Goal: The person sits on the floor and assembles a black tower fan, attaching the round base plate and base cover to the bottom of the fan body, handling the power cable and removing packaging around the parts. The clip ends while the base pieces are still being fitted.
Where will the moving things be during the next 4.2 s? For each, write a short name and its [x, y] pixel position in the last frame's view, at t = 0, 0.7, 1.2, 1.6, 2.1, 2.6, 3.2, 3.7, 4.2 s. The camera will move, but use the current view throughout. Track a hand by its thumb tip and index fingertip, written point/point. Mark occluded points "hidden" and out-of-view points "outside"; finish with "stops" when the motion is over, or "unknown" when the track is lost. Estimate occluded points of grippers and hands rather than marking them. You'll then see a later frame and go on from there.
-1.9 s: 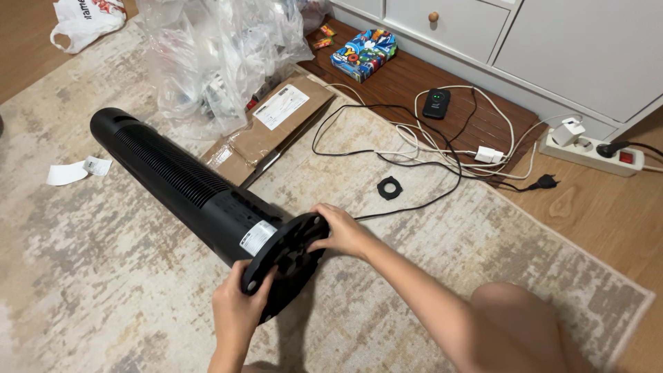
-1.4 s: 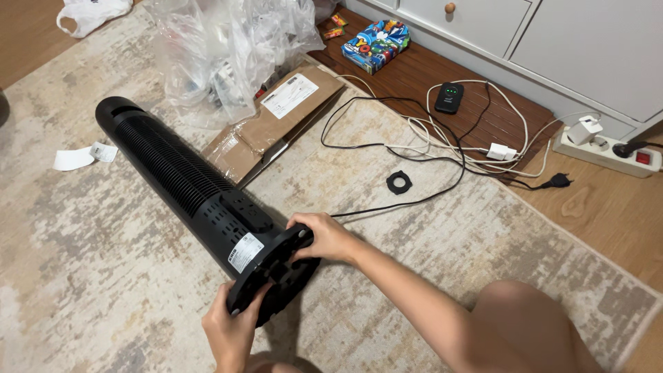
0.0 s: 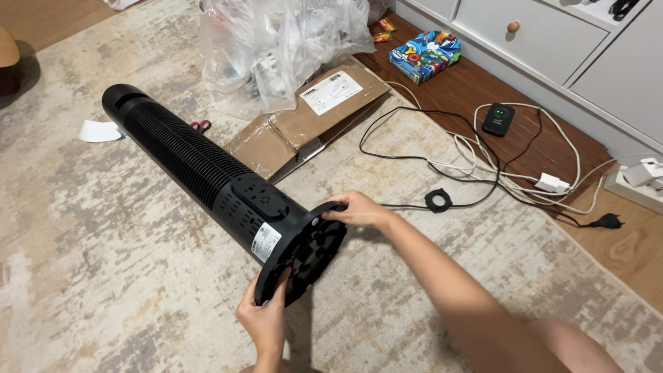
black tower fan body: [202, 174] [196, 177] [200, 177] [199, 178] [204, 167] [220, 146] [221, 148] [224, 143] [226, 141]
black half-round base piece with cable groove: [314, 263] [311, 269] [314, 264] [313, 269] [320, 260] [335, 247] [334, 241] stops
black half-round base piece: [290, 245] [287, 251] [289, 247] [288, 250] [296, 237] [311, 218] [307, 222] [316, 218] [316, 223]
left hand: [284, 275]/[272, 268] [282, 284]/[269, 278] [294, 282]/[276, 279] [288, 282]/[270, 275] [295, 264]/[276, 257] [313, 237]/[298, 219] [317, 277]/[287, 262] [303, 268]/[299, 270] [302, 276]/[303, 266]
right hand: [323, 218]/[319, 213] [322, 234]/[322, 217] [315, 253]/[337, 204] [312, 252]/[338, 207] [323, 238]/[336, 206] [334, 220]/[332, 181] [342, 211]/[347, 181] [350, 208]/[356, 176] [349, 214]/[358, 186]

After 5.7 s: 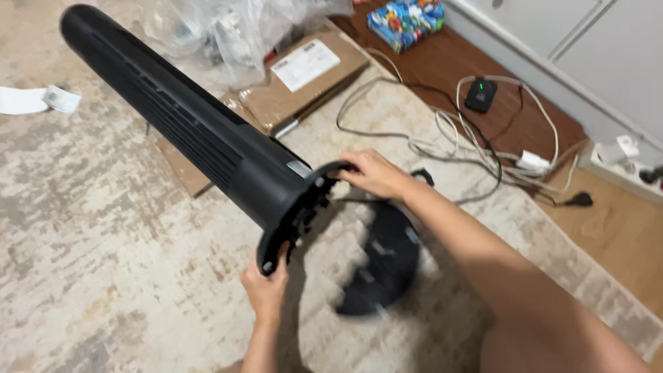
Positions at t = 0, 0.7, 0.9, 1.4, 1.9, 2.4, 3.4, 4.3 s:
black tower fan body: [181, 116] [175, 107] [174, 108] [179, 108] [176, 109] [176, 113] [146, 163] [89, 202]
black half-round base piece: [296, 210] [307, 221] [306, 221] [297, 225] [297, 229] [305, 233] [336, 237] [307, 229]
left hand: [283, 249]/[271, 243] [285, 258]/[278, 245] [283, 267]/[280, 244] [281, 256]/[279, 243] [300, 252]/[286, 240] [298, 255]/[293, 245] [298, 258]/[276, 257] [213, 217]/[277, 230]
right hand: [333, 174]/[336, 170] [344, 196]/[339, 182] [360, 218]/[358, 184] [324, 215]/[304, 185] [318, 208]/[309, 210] [326, 212]/[312, 212] [378, 232]/[352, 221] [375, 229]/[340, 215]

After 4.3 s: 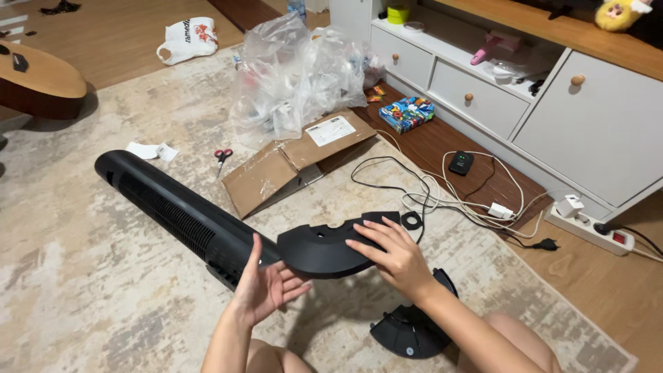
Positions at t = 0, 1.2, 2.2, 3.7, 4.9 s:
black half-round base piece with cable groove: [414, 327] [390, 231] [342, 223] [346, 150] [344, 184]
black half-round base piece: [326, 250] [266, 212] [262, 236] [247, 205] [294, 198]
left hand: [259, 241]/[302, 261] [226, 209]/[244, 199] [237, 193]/[242, 178] [217, 151]/[229, 144] [254, 179]/[285, 175]
right hand: [377, 257]/[350, 240] [411, 201]/[418, 192] [359, 210]/[353, 199] [381, 142]/[371, 131] [361, 171]/[345, 177]

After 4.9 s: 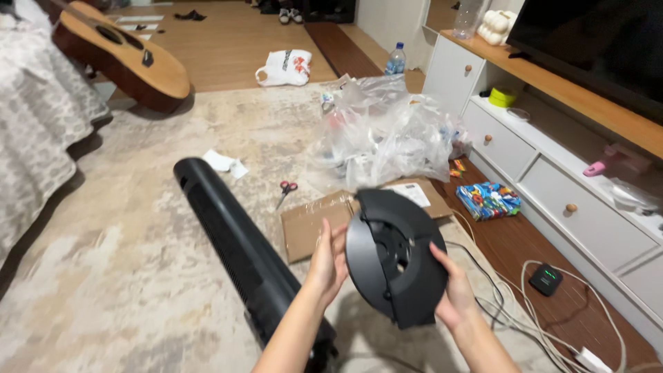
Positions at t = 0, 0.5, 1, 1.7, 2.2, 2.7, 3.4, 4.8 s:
black tower fan body: [247, 259] [247, 259] [249, 262] [243, 257] [239, 253] [233, 249] [238, 257] [268, 265]
black half-round base piece with cable groove: [412, 254] [401, 318] [444, 323] [431, 312] stops
black half-round base piece: [367, 261] [369, 321] [377, 316] stops
flattened cardboard box: [337, 216] [337, 216] [337, 216] [351, 217] [345, 163] [325, 100] [319, 148] [319, 148]
crumpled clear plastic wrapping: [385, 135] [385, 135] [385, 135] [385, 135] [367, 112] [369, 70] [359, 97] [359, 97]
left hand: [325, 222]/[353, 225] [242, 308]/[237, 306] [245, 304]/[260, 308] [251, 304]/[267, 313] [259, 319]/[261, 323] [266, 316]/[268, 321] [242, 318]/[272, 318] [279, 319]/[255, 324]
right hand: [434, 246]/[413, 245] [421, 309]/[406, 309] [459, 310]/[472, 309] [373, 225]/[374, 226] [371, 150]/[369, 151] [335, 99]/[344, 98] [267, 293]/[300, 263] [295, 307]/[302, 299]

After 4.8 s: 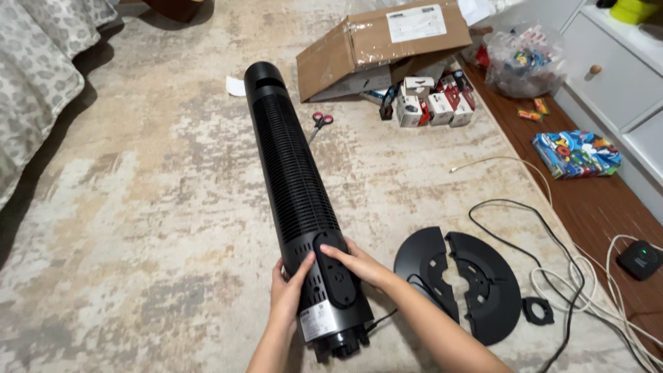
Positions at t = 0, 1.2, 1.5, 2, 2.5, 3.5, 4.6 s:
black tower fan body: [300, 202] [288, 183] [288, 184] [288, 185] [292, 187] [296, 190] [281, 203]
black power cord: [539, 271] [502, 287] [536, 261] [519, 266] [499, 359] [492, 358] outside
left hand: [309, 259]/[284, 259] [302, 282]/[286, 287] [316, 303]/[326, 313] [303, 307]/[314, 306] [278, 324]/[288, 319] [328, 345]/[274, 328] [285, 351]/[243, 320]
right hand: [327, 248]/[333, 239] [534, 288]/[544, 293] [621, 244]/[614, 243] [599, 268]/[599, 267] [485, 296]/[484, 279] [382, 339]/[383, 321] [371, 370]/[360, 350]

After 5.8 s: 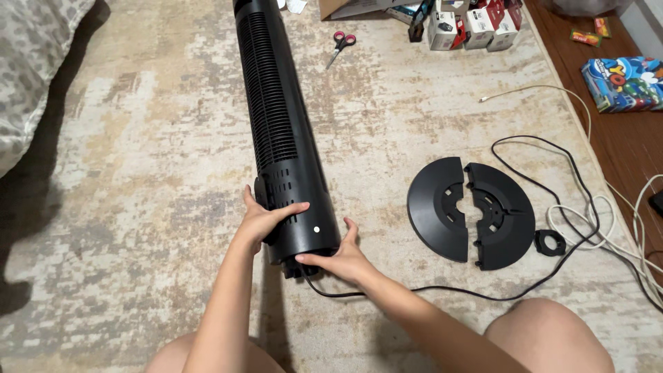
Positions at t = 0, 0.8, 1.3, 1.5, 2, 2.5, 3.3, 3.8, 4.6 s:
black tower fan body: [282, 130] [281, 128] [279, 122] [280, 126] [286, 125] [279, 123] [275, 121] [272, 132] [319, 116]
black half-round base piece: [434, 208] [434, 208] [434, 208] [434, 208] [434, 208] [434, 208] [437, 195] [435, 191] [435, 189]
left hand: [304, 208]/[241, 189] [299, 206]/[243, 194] [261, 214]/[247, 228] [247, 217]/[273, 249] [261, 217]/[289, 237] [261, 234]/[289, 262] [280, 193]/[245, 178] [256, 208]/[276, 218] [366, 211]/[337, 173]
right hand: [302, 260]/[351, 220] [354, 250]/[362, 238] [345, 264]/[336, 251] [336, 253]/[334, 250] [335, 256]/[303, 268] [366, 243]/[370, 247] [430, 224]/[466, 193] [414, 229]/[450, 192] [411, 226]/[449, 189]

